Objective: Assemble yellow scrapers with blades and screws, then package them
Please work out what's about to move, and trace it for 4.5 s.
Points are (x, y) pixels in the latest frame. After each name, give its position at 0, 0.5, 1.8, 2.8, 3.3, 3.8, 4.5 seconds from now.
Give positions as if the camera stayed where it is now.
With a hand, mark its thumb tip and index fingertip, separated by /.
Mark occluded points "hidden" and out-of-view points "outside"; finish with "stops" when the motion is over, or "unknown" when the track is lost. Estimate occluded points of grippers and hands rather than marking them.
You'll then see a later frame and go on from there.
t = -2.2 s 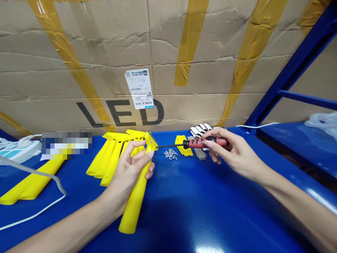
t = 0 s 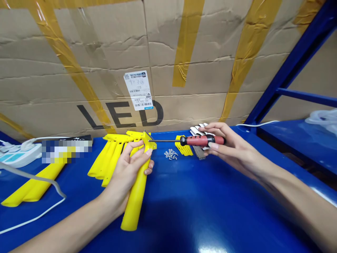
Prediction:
right hand: (209, 138)/(206, 133) (207, 137)/(206, 138) (212, 132)/(208, 138) (214, 129)/(210, 136) (209, 137)/(209, 135) (212, 131)/(209, 137) (208, 137)/(206, 140)

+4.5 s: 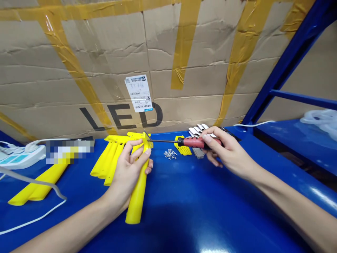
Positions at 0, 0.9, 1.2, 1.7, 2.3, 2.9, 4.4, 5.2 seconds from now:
red and black screwdriver: (192, 142) (200, 137) (196, 150) (158, 168) (153, 172) stops
yellow scraper: (141, 176) (136, 170) (128, 158) (124, 156) (163, 150) (162, 150) (182, 159) (157, 137)
black and white packaging card: hidden (223, 133) (223, 133) (223, 133) (223, 133) (224, 128) (229, 135) (182, 147)
left hand: (158, 149)/(144, 143) (150, 141)/(139, 130) (140, 131)/(134, 118) (137, 132)/(136, 133) (176, 132)/(177, 132) (179, 134)/(179, 126) (198, 139)/(198, 140) (160, 129)/(160, 122)
right hand: (203, 136)/(203, 139) (205, 134)/(202, 135) (190, 144)/(188, 143) (154, 175)/(154, 171) (203, 144)/(199, 144) (206, 140)/(204, 140) (235, 142)/(230, 133) (183, 142)/(187, 146)

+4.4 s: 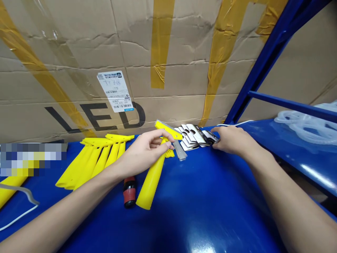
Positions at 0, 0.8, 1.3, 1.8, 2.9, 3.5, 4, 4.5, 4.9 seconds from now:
yellow scraper: (157, 165) (128, 142) (120, 135) (123, 134) (136, 143) (143, 129) (139, 141) (156, 163) (162, 175)
black and white packaging card: (211, 136) (158, 153) (159, 146) (149, 149) (152, 147) (167, 139) (163, 150) (151, 165) (147, 158)
left hand: (174, 143)/(175, 144) (134, 132)/(136, 124) (125, 125)/(125, 119) (130, 128)/(128, 120) (137, 133)/(135, 132) (119, 117)/(110, 104) (127, 125)/(127, 125) (141, 142)/(143, 138) (142, 144)/(142, 144)
right hand: (216, 143)/(212, 134) (158, 147)/(165, 149) (161, 140)/(169, 151) (154, 151)/(164, 156) (159, 157)/(149, 145) (161, 144)/(167, 133) (160, 154)/(159, 147) (152, 170)/(155, 162) (150, 155)/(150, 158)

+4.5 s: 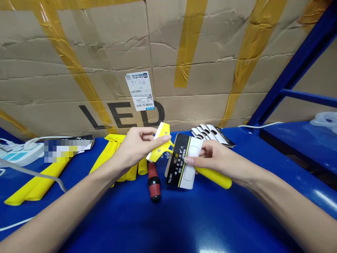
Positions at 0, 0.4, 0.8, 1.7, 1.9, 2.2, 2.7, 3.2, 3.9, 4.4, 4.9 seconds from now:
yellow scraper: (191, 160) (199, 172) (203, 169) (167, 166) (155, 154) (125, 152) (73, 163) (80, 170) (63, 172) stops
black and white packaging card: (183, 162) (178, 155) (193, 131) (189, 136) (183, 135) (155, 130) (104, 138) (99, 143) (87, 145) stops
left hand: (171, 139)/(170, 135) (172, 140)/(170, 141) (160, 120)/(172, 130) (180, 164)/(169, 149) (166, 152)/(161, 144) (121, 153)/(129, 139) (60, 160)/(54, 157) (71, 160)/(65, 160) (118, 143)/(118, 144) (120, 146)/(115, 146) (125, 147)/(122, 146)
right hand: (185, 167)/(184, 159) (183, 151)/(180, 154) (195, 131)/(193, 130) (192, 135)/(193, 133) (183, 135)/(184, 136) (143, 131)/(148, 133) (90, 136)/(93, 139) (92, 144)/(90, 137) (140, 139)/(139, 140) (133, 146)/(139, 143) (132, 148)/(136, 141)

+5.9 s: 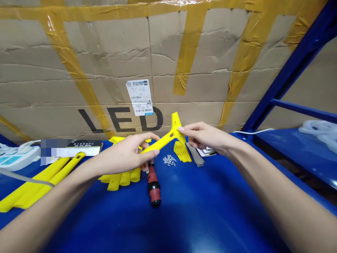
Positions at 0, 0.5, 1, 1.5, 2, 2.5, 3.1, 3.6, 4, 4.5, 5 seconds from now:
yellow scraper: (151, 148) (156, 152) (155, 153) (150, 150) (152, 152) (147, 149) (144, 148) (144, 152) stops
silver scraper blade: (196, 155) (196, 155) (196, 155) (196, 155) (195, 156) (185, 141) (177, 141) (170, 149) (169, 151) stops
left hand: (161, 151)/(162, 144) (169, 154)/(166, 151) (166, 155)/(165, 151) (163, 153)/(162, 148) (164, 154)/(163, 150) (158, 152)/(158, 147) (152, 151)/(154, 144) (152, 154)/(152, 149) (156, 157)/(156, 154) (153, 156)/(152, 151) (154, 157)/(155, 152)
right hand: (174, 131)/(178, 141) (197, 147)/(195, 147) (199, 151)/(195, 153) (198, 146)/(195, 142) (199, 154)/(195, 150) (186, 145)/(184, 138) (173, 140)/(174, 133) (166, 145)/(166, 138) (165, 148)/(167, 138) (181, 143)/(181, 140) (187, 149)/(183, 144)

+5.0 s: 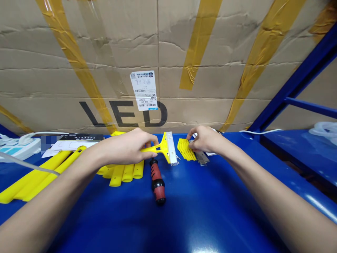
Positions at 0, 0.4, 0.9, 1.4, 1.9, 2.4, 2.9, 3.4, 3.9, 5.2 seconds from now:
silver scraper blade: (172, 148) (172, 148) (173, 148) (172, 150) (171, 149) (176, 154) (176, 157) (174, 157) (173, 157) (165, 155)
yellow blade cover plate: (190, 150) (188, 150) (193, 138) (183, 133) (177, 143) (171, 149) (171, 151) (170, 153) (170, 152) (160, 154)
left hand: (158, 155)/(158, 149) (159, 155)/(159, 149) (158, 155)/(158, 148) (159, 156)/(157, 151) (156, 155)/(154, 153) (158, 154)/(157, 151) (159, 157)/(168, 152) (158, 153)/(168, 154) (158, 154)/(167, 156) (146, 155)/(158, 154)
right hand: (192, 147)/(188, 141) (187, 149)/(185, 143) (192, 143)/(191, 134) (179, 134)/(188, 132) (175, 137)/(176, 130) (167, 142)/(170, 131) (167, 142)/(166, 131) (168, 144)/(169, 138) (168, 145)/(171, 137) (177, 150)/(176, 150)

